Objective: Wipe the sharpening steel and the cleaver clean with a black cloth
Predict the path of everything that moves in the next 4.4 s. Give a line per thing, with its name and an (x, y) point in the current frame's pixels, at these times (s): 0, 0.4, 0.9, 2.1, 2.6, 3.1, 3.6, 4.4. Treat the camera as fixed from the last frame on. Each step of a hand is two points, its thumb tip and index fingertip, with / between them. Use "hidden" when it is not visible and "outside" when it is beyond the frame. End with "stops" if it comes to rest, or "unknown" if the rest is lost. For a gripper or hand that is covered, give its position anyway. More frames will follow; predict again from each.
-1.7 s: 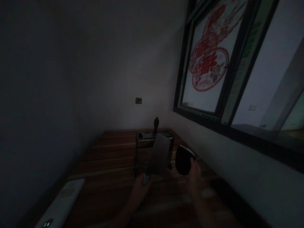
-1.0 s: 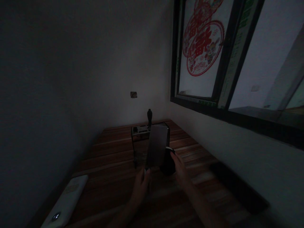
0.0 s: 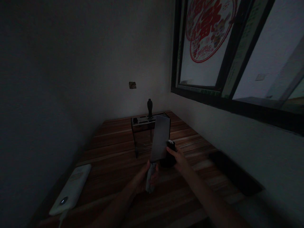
steel cleaver: (160, 139) (161, 138) (164, 142) (152, 137) (150, 136) (149, 136) (150, 138) (150, 139)
black cloth: (169, 155) (163, 152) (157, 159) (169, 147) (174, 141) (166, 114) (153, 121) (151, 122)
left hand: (150, 160)/(157, 170) (154, 161)/(158, 168) (162, 168)/(161, 161) (157, 161)/(155, 160) (157, 159)/(155, 161) stops
right hand: (167, 148)/(167, 145) (167, 147)/(165, 145) (161, 154)/(160, 150) (172, 143)/(172, 140) (178, 140)/(179, 136) (166, 120)/(165, 108) (156, 129)/(148, 119) (152, 131)/(145, 120)

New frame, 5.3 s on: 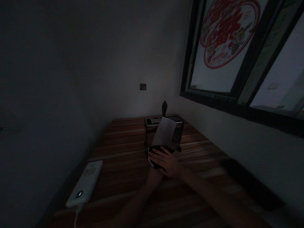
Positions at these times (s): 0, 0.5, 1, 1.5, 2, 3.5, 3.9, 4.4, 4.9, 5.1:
black cloth: (160, 156) (160, 153) (164, 134) (165, 129) (166, 124) (160, 154) (161, 147) (164, 132) (166, 123) (166, 123)
right hand: (158, 169)/(150, 158) (158, 165)/(150, 155) (161, 144)/(155, 134) unknown

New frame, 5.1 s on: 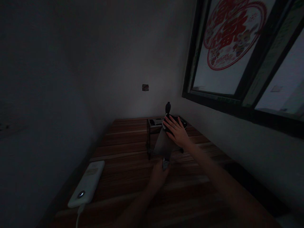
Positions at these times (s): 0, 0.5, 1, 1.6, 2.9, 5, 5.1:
black cloth: (170, 124) (168, 132) (165, 146) (164, 153) (171, 125) (164, 153) (165, 149)
right hand: (167, 132)/(163, 122) (165, 142)/(160, 131) (161, 157)/(155, 146) (162, 165)/(154, 154) (168, 132)/(165, 122) (162, 165)/(154, 154) (162, 161)/(155, 150)

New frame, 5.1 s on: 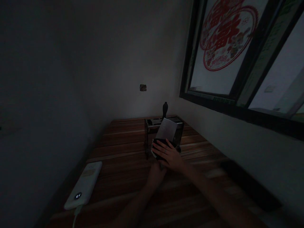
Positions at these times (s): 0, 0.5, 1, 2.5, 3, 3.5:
black cloth: (162, 149) (165, 133) hidden (160, 158) (161, 154) (165, 134)
right hand: (159, 160)/(152, 150) (163, 142)/(157, 133) unknown

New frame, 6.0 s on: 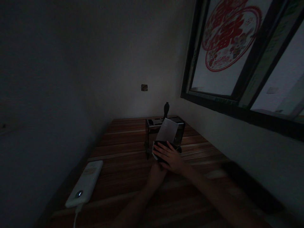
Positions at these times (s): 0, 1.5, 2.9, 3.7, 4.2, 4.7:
black cloth: (163, 151) (168, 129) (161, 157) (168, 127) (169, 124) (166, 136)
right hand: (161, 163)/(154, 152) (165, 137)/(161, 126) (160, 170)/(152, 159) (166, 135)/(162, 125) (167, 132)/(163, 122) (163, 146)/(158, 136)

